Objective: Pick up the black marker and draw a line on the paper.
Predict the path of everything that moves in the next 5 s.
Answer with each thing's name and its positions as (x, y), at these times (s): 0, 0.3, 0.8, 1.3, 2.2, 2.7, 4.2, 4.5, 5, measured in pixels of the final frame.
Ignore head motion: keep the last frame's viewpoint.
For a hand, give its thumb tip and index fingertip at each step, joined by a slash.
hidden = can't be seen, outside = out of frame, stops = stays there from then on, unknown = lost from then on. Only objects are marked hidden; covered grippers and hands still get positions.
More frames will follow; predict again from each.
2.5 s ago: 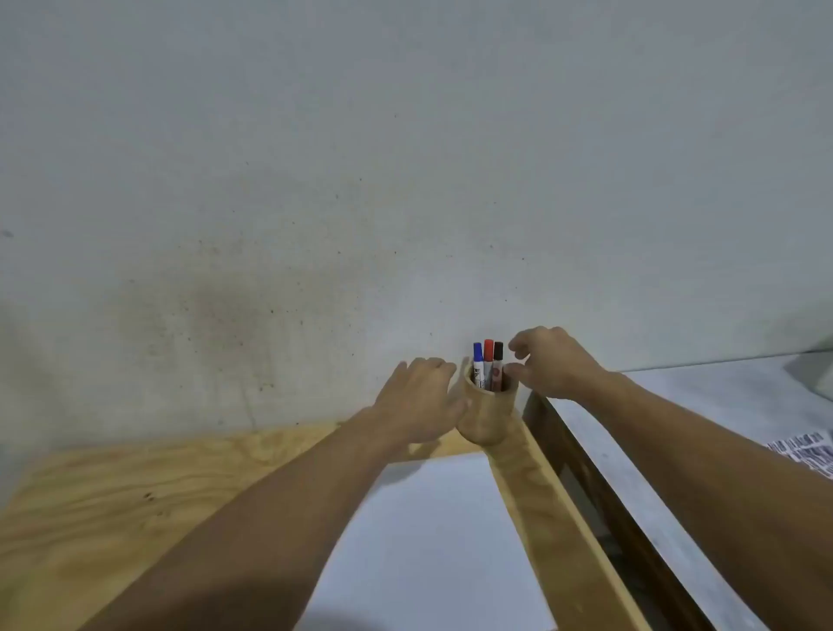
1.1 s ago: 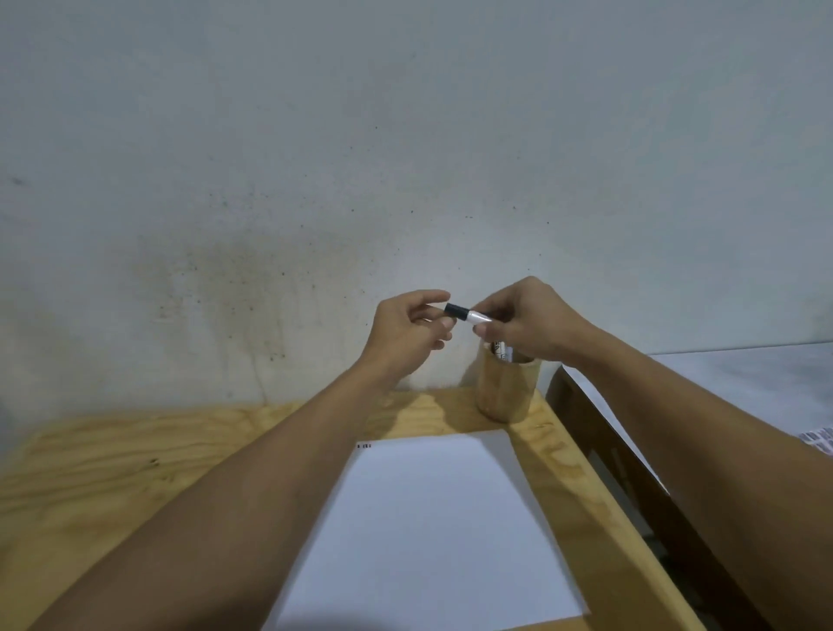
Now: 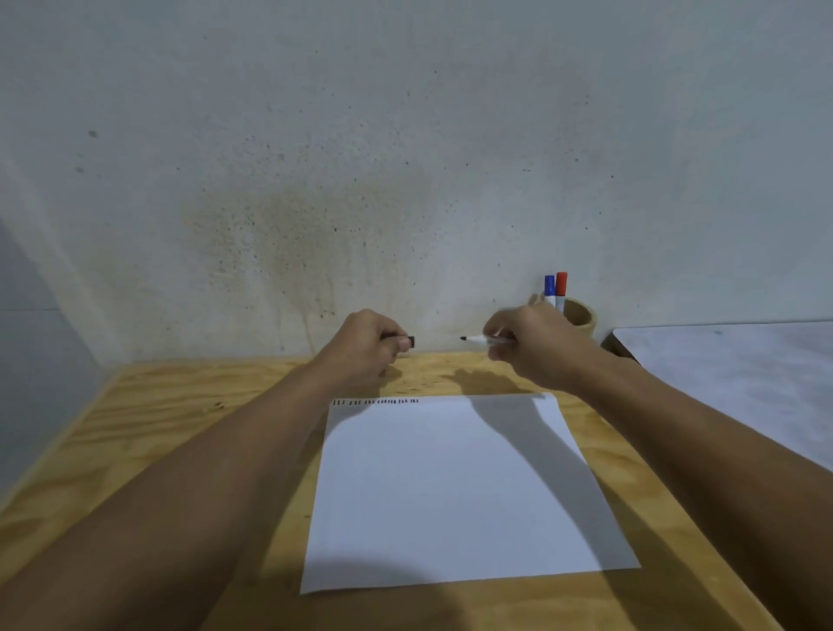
black marker: (492, 340) (510, 361) (505, 340) (481, 362) (471, 371) (471, 372) (495, 339) (496, 337) (517, 325)
black marker cap: (410, 342) (400, 362) (406, 367) (404, 369) (404, 369) (404, 369) (425, 349) (436, 348) (459, 338)
left hand: (406, 338)/(409, 346) (391, 355)/(399, 354) (415, 378)/(407, 351) (426, 425)/(405, 385) (425, 429)/(403, 386) (426, 428)/(402, 384) (417, 350)/(422, 348) (428, 351)/(432, 351) (455, 342)/(456, 342)
right hand: (493, 348)/(487, 337) (489, 343)/(468, 339) (470, 345)/(468, 365) (442, 380)/(447, 384) (432, 389)/(438, 389) (431, 388)/(437, 388) (470, 339)/(470, 344) (471, 335)/(472, 339) (487, 327)/(488, 328)

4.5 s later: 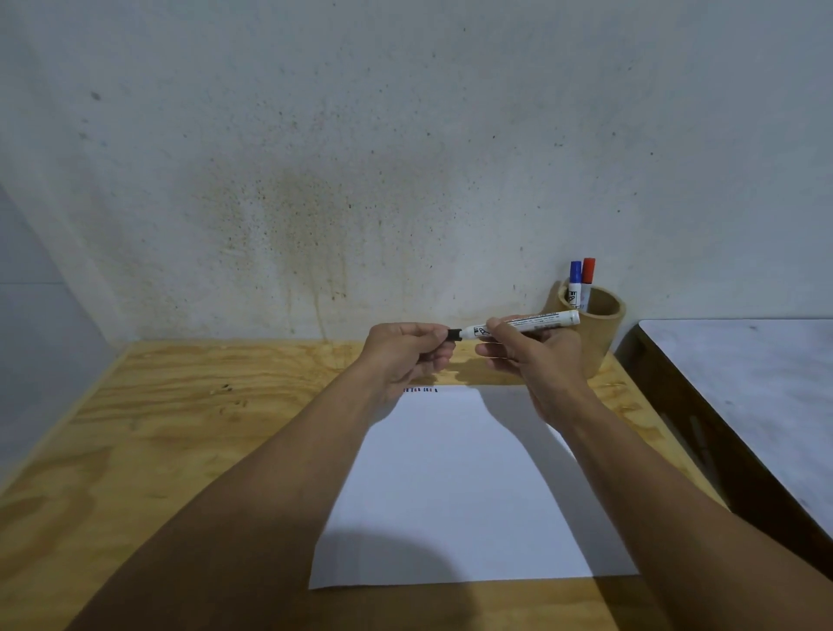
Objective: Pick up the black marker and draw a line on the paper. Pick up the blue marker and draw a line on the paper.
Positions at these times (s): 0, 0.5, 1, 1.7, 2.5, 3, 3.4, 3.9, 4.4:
black marker: (518, 325) (542, 313) (664, 243) (615, 296) (587, 289) stops
blue marker: (574, 285) (574, 285) (574, 285) (574, 285) (573, 285) (634, 221) (565, 287) (535, 288) (521, 350)
black marker cap: (453, 334) (478, 325) (675, 307) (631, 261) (588, 270) stops
blue marker cap: (575, 272) (575, 272) (575, 272) (575, 272) (574, 271) (594, 185) (515, 271) (434, 294) (407, 348)
left hand: (445, 337)/(448, 337) (473, 329)/(475, 329) (541, 325)/(533, 291) (554, 342)/(580, 312) (552, 339)/(579, 302) (549, 274)/(542, 246) (512, 278)/(517, 266) (430, 287)/(430, 293) (408, 364)/(413, 348)
right hand: (492, 322)/(491, 327) (510, 314)/(510, 315) (659, 253)/(647, 246) (613, 279)/(614, 268) (568, 284)/(570, 271) (605, 192)/(589, 183) (539, 276)/(532, 279) (531, 290)/(524, 277) (516, 354)/(486, 328)

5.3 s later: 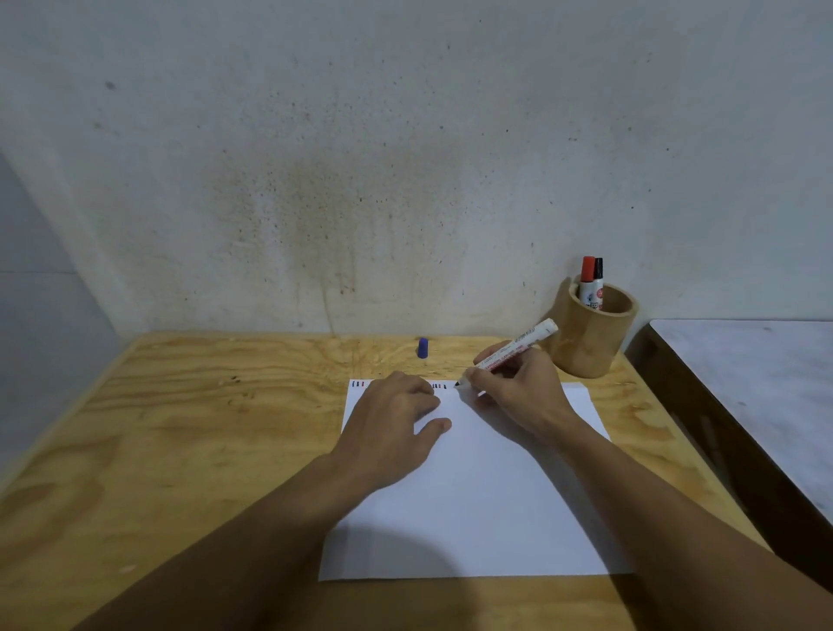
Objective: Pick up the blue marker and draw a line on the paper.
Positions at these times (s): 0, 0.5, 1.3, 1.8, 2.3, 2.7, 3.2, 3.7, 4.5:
blue marker: (509, 354) (507, 357) (503, 355) (501, 357) (508, 356) (519, 338) (551, 300) (570, 293) (672, 245)
blue marker cap: (423, 347) (423, 347) (423, 347) (423, 347) (423, 347) (422, 343) (465, 324) (495, 310) hidden
left hand: (449, 419)/(441, 404) (446, 421)/(438, 404) (445, 419)/(436, 404) (446, 420)/(436, 403) (446, 419)/(437, 402) (433, 350)/(423, 325) (453, 331)/(459, 322) (486, 320)/(489, 311) (564, 323)/(581, 295)
right hand: (471, 373)/(474, 369) (467, 376)/(470, 368) (465, 375)/(468, 368) (459, 375)/(464, 368) (470, 370)/(472, 365) (484, 346)/(485, 351) (518, 306)/(521, 307) (531, 295)/(534, 298) (667, 249)/(674, 254)

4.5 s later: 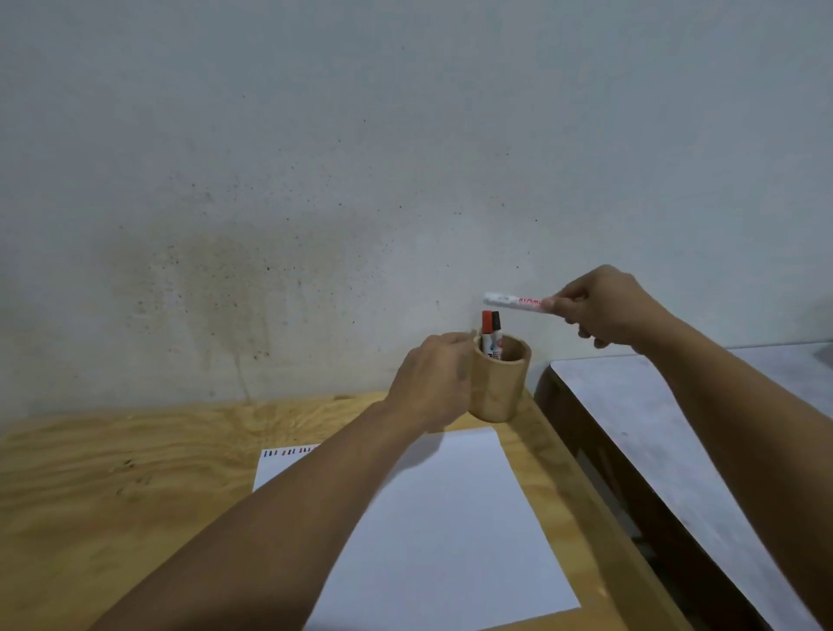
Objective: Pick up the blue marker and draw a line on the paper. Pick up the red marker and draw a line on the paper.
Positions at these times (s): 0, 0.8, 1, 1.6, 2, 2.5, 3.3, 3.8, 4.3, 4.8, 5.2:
blue marker: (534, 304) (519, 341) stops
red marker: (487, 334) (487, 334) (487, 334) (510, 292) (444, 364) (404, 380) (425, 395) (432, 386) (411, 406) stops
red marker cap: (487, 321) (487, 321) (485, 319) (489, 247) (400, 349) (374, 374) (330, 412) (335, 422) stops
left hand: (463, 375)/(477, 347) (452, 400)/(486, 357) (449, 399)/(486, 355) (434, 352)/(442, 318) (389, 352)/(391, 338) (365, 374)/(375, 374) (337, 427)/(340, 419) (338, 432)/(337, 410) (362, 470)/(347, 443) stops
right hand: (541, 304)/(550, 307) (501, 326)/(498, 302) (485, 327)/(483, 307) (492, 253)/(484, 244) (422, 353)/(412, 350) (390, 377)/(402, 382) (406, 404)/(399, 373) (399, 402)/(401, 404) (382, 430)/(385, 422) (382, 433)/(385, 427) (380, 432)/(384, 429)

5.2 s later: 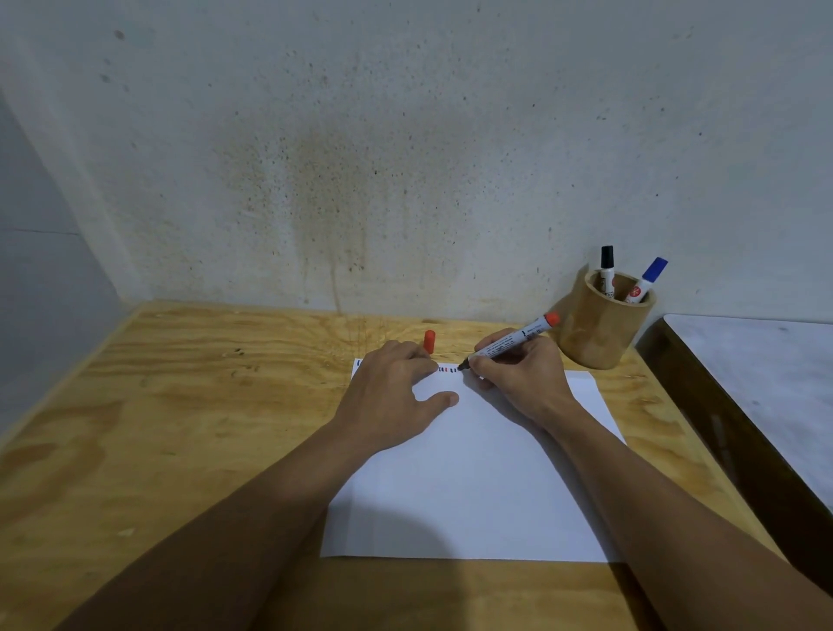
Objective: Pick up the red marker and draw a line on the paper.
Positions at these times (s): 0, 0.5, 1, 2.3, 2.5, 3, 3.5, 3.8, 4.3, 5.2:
red marker: (510, 342) (511, 343) (528, 331) (583, 274) (602, 276) (700, 226) (668, 272) (647, 280) (645, 284) (664, 296)
red marker cap: (429, 342) (429, 342) (429, 336) (506, 287) (526, 283) (653, 279) (659, 269) (662, 264) (650, 276) (671, 290)
left hand: (455, 393)/(437, 366) (456, 393)/(437, 366) (444, 351)/(430, 323) (497, 287)/(501, 291) (514, 283)/(519, 282) (569, 285)/(550, 258) (575, 339)/(598, 277) (571, 346)/(600, 287) (570, 353)/(595, 288) (450, 448)/(415, 387)
right hand: (474, 359)/(478, 357) (474, 363)/(478, 359) (488, 338)/(490, 344) (539, 269)/(537, 277) (553, 272)/(553, 279) (676, 221)/(650, 241) (693, 245)/(678, 238) (659, 267)/(646, 256) (640, 272)/(651, 265) (561, 438)/(563, 414)

